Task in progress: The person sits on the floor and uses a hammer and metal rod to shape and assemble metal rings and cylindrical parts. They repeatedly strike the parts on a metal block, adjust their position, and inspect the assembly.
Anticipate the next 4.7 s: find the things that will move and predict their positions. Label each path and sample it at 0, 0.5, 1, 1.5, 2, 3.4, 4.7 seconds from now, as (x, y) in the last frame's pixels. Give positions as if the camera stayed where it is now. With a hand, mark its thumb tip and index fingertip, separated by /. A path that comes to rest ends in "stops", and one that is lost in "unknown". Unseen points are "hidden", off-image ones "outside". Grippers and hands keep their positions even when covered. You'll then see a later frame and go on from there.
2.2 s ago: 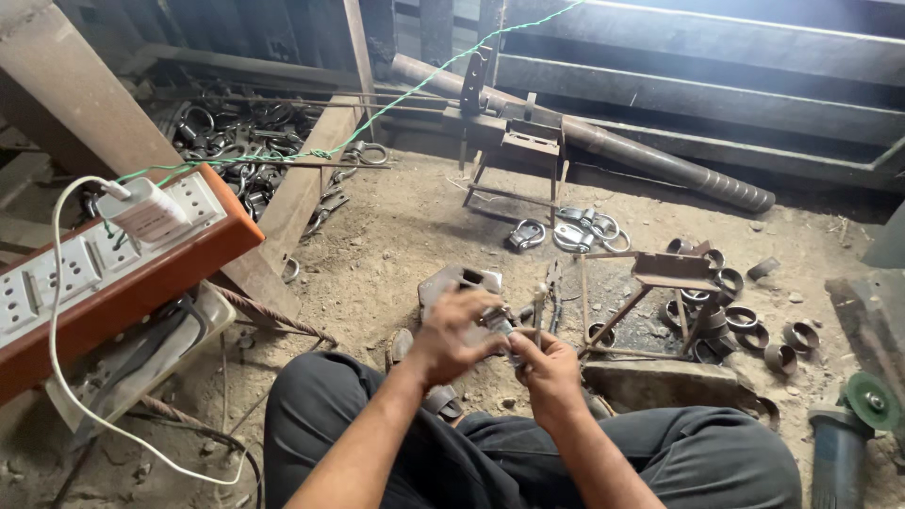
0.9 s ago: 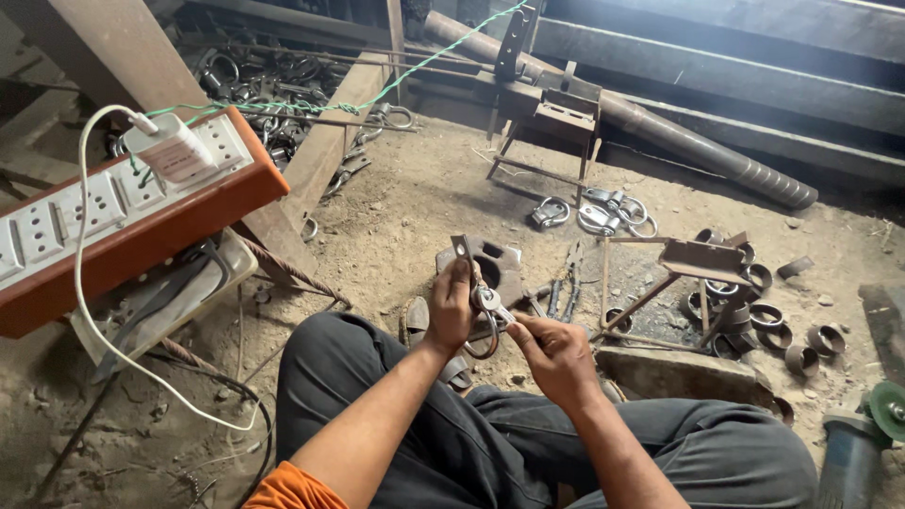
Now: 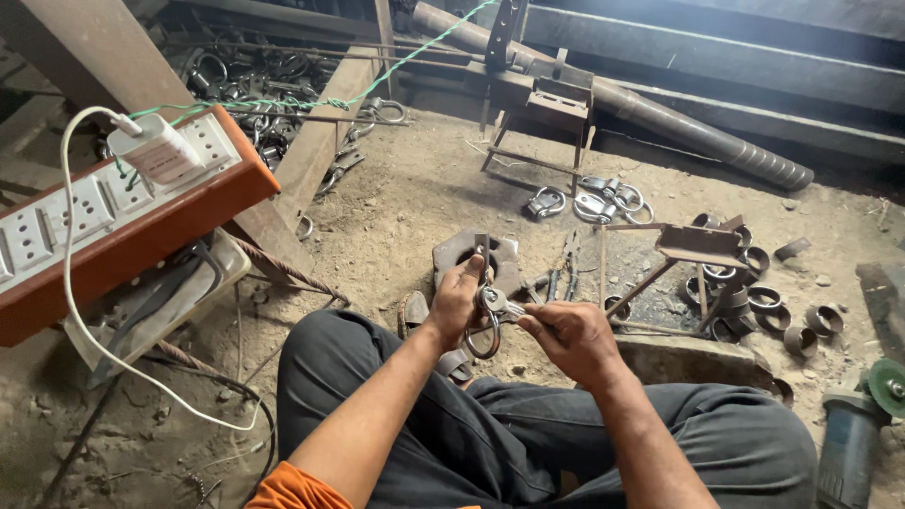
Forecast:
steel shackle with bolted bracket: (484, 320) (474, 300) (478, 293) (499, 300) (506, 295) (499, 327) (517, 322)
open-ended steel wrench: (520, 311) (568, 287) (581, 291) (534, 313) (612, 318) (539, 298) (600, 303)
left hand: (475, 255)/(489, 282) (463, 261)/(475, 276) (444, 250)/(476, 264) (497, 274)/(503, 265) (496, 286)/(501, 274) (510, 277)/(513, 279) (571, 327)/(574, 327)
right hand: (520, 321)/(523, 309) (557, 310)/(560, 292) (552, 317)/(545, 313) (544, 309)/(531, 311) (641, 309)/(639, 300) (540, 327)/(527, 332) (601, 332)/(588, 327)

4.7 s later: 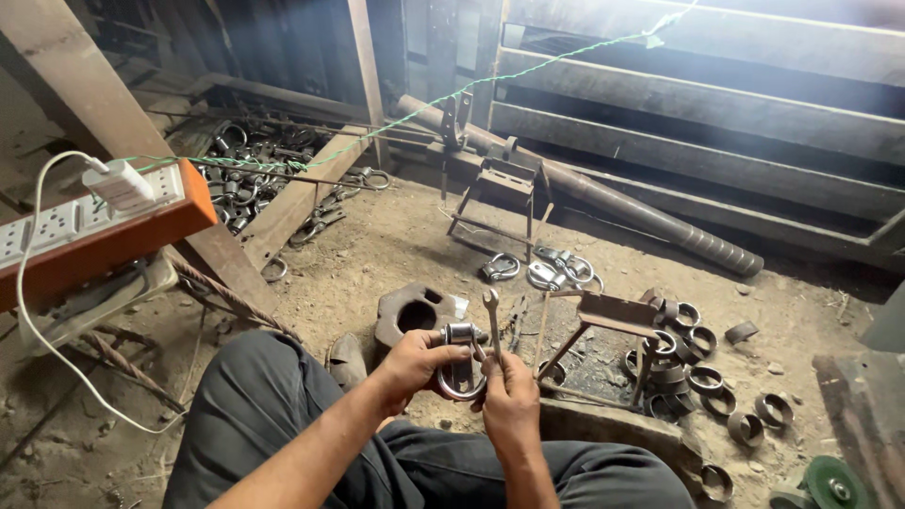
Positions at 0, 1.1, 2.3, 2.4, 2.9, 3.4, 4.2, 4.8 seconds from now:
steel shackle with bolted bracket: (460, 359) (521, 260) stops
open-ended steel wrench: (495, 331) (498, 333) (468, 376) (469, 375) (466, 365) (474, 357) (446, 335) hidden
U-shaped steel shackle ring: (274, 269) (274, 269) (273, 261) (281, 267) (288, 253) (393, 251) (381, 315) (392, 300)
steel bracket with cylindrical sleeve: hidden hidden hidden hidden (269, 274) (307, 298) (412, 365) (414, 360)
left hand: (464, 350)/(473, 352) (440, 281)/(437, 276) (289, 271)/(282, 271) (285, 271)/(281, 272) (295, 259)/(294, 261) (398, 260)/(388, 278) (390, 306)/(409, 319) (413, 309)/(419, 334)
right hand: (491, 357)/(484, 353) (489, 345)/(474, 347) (458, 391)/(461, 400) (458, 391)/(461, 397) (459, 382)/(459, 388) (471, 370)/(462, 374) (408, 370)/(423, 335) (411, 368)/(433, 315)

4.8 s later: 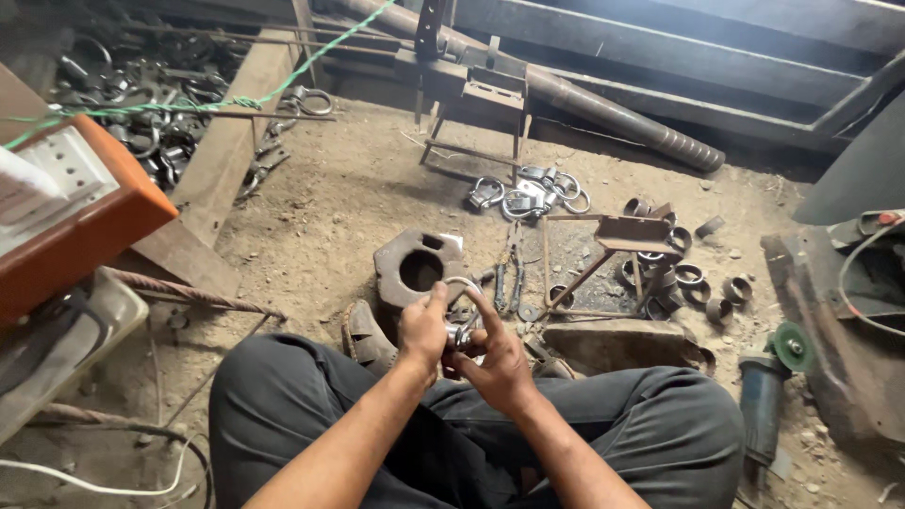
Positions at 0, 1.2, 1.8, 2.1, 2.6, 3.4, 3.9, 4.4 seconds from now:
open-ended steel wrench: hidden (489, 325) (476, 301) (445, 327) (436, 326) (487, 324) (513, 301) (432, 318)
U-shaped steel shackle ring: (461, 294) (406, 234) (412, 233) (398, 238) (383, 241) (447, 262) (421, 241) (386, 236)
steel bracket with cylindrical sleeve: (458, 339) (430, 297) (439, 297) (441, 299) (443, 298) (435, 338) (444, 311) (442, 298)
left hand: (439, 281)/(451, 306) (403, 234)/(412, 258) (408, 235)/(418, 257) (390, 239)/(411, 267) (376, 248)/(414, 271) (456, 251)/(468, 280) (417, 237)/(428, 266) (376, 244)/(404, 272)
right hand: (461, 351)/(475, 288) (485, 352)/(503, 349) (477, 327)/(463, 338) (451, 337)/(438, 355) (439, 344)/(425, 357) (500, 343)/(517, 343) (511, 313)/(498, 339) (441, 325)/(425, 350)

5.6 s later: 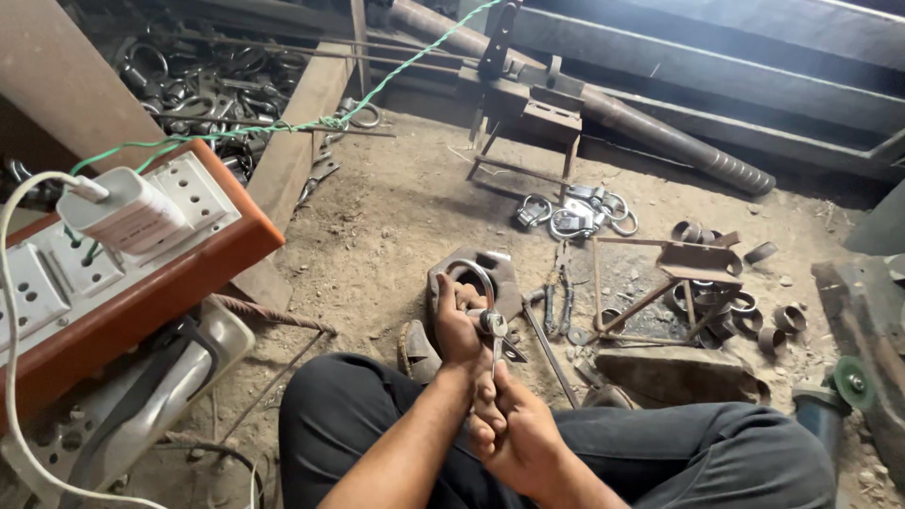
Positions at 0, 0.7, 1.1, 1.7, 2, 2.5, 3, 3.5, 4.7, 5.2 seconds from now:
open-ended steel wrench: (496, 353) (589, 319) (545, 326) (549, 325) (544, 323) (555, 322) (549, 316) (542, 325) (635, 338) (540, 364)
U-shaped steel shackle ring: (471, 279) (507, 286) (507, 299) (504, 297) (492, 298) (495, 306) (492, 296) (504, 288) (493, 291) (512, 301)
steel bracket with cylindrical sleeve: (498, 334) (501, 342) (501, 348) (500, 346) (491, 347) (489, 352) (491, 341) (504, 331) (495, 345) (500, 365)
left hand: (438, 273)/(454, 307) (478, 272)/(490, 300) (473, 287)/(491, 310) (470, 285)/(487, 310) (461, 291)/(479, 310) (464, 294)/(480, 315) (463, 287)/(482, 305) (473, 284)/(493, 292) (466, 293)/(484, 302) (489, 297)/(509, 307)
right hand: (503, 364)/(488, 393) (562, 342)/(554, 339) (520, 346)/(522, 340) (521, 340)/(525, 336) (514, 343)/(522, 339) (522, 341)/(535, 343) (516, 338)/(528, 337) (508, 354)/(524, 340) (625, 361)/(607, 354) (569, 371)/(559, 359)

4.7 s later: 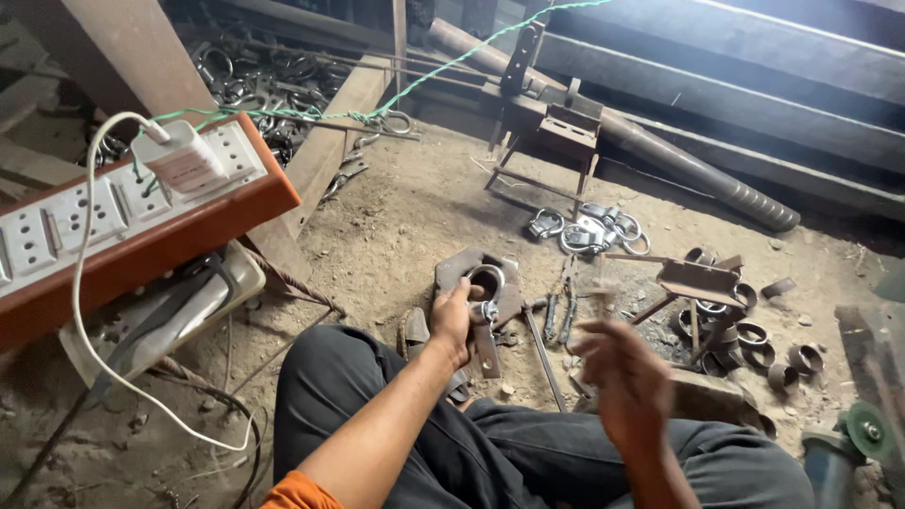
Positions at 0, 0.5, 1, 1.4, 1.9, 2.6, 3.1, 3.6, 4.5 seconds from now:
open-ended steel wrench: (605, 322) (515, 340) (571, 321) (555, 326) (560, 316) (555, 315) (562, 319) (585, 331) (556, 324)
U-shaped steel shackle ring: (486, 281) (502, 289) (496, 300) (518, 319) (517, 311) (513, 316) (517, 320) (546, 324) (529, 313)
steel bracket with cylindrical sleeve: (484, 332) (484, 347) (481, 338) (499, 355) (499, 344) (498, 346) (503, 351) (532, 355) (512, 345)
left hand: (462, 281)/(478, 291) (480, 283)/(498, 295) (485, 298)/(499, 306) (487, 325)/(492, 327) (480, 319)/(483, 328) (476, 325)/(483, 322) (477, 332)/(480, 337) (514, 330)/(520, 333) (501, 333)/(506, 330)
right hand: (594, 344)/(578, 336) (541, 349)/(533, 337) (547, 349)/(561, 334) (537, 332)/(531, 337) (543, 324)/(534, 327) (541, 328)/(532, 337) (546, 329)/(538, 336) (558, 341)/(550, 335) (540, 329)/(534, 331)

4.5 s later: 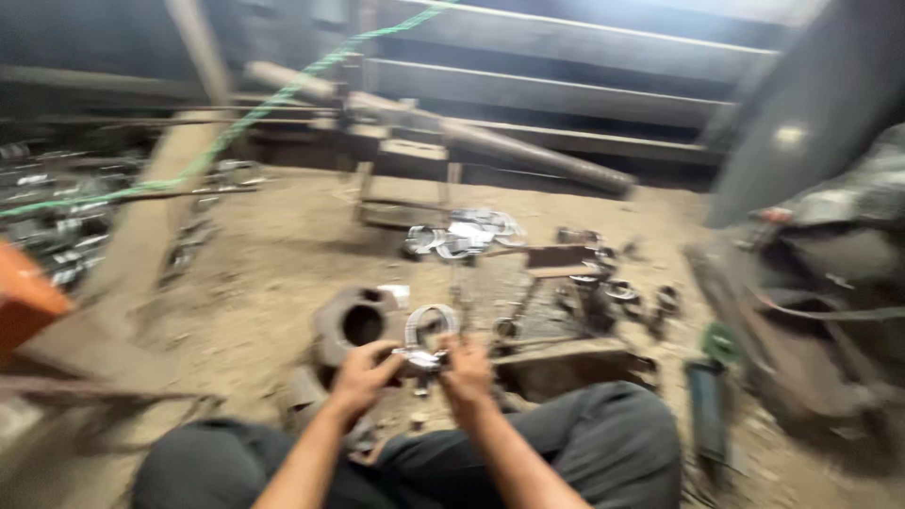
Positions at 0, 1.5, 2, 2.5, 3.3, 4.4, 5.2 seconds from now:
open-ended steel wrench: (461, 328) (459, 342) (457, 339) (427, 349) (430, 347) (431, 352) hidden
U-shaped steel shackle ring: (431, 325) (429, 335) (429, 332) (387, 321) (401, 331) (387, 312) (409, 342)
steel bracket with cylindrical sleeve: (423, 363) (419, 367) (420, 380) (415, 387) (404, 370) (418, 379) (391, 403)
steel bolt: hidden (391, 363) (396, 383) (391, 381) (388, 377) (395, 380) hidden
left hand: (406, 356)/(412, 350) (394, 364)/(398, 356) (396, 372)/(400, 365) (375, 330)/(379, 350) (389, 344)/(390, 346) (375, 321)/(382, 330) (398, 342)/(387, 347)
right hand: (447, 338)/(442, 341) (422, 355)/(427, 345) (429, 353)/(435, 342) (404, 378)/(411, 355) (409, 381)/(412, 345) (413, 378)/(420, 348) (428, 348)/(421, 345)

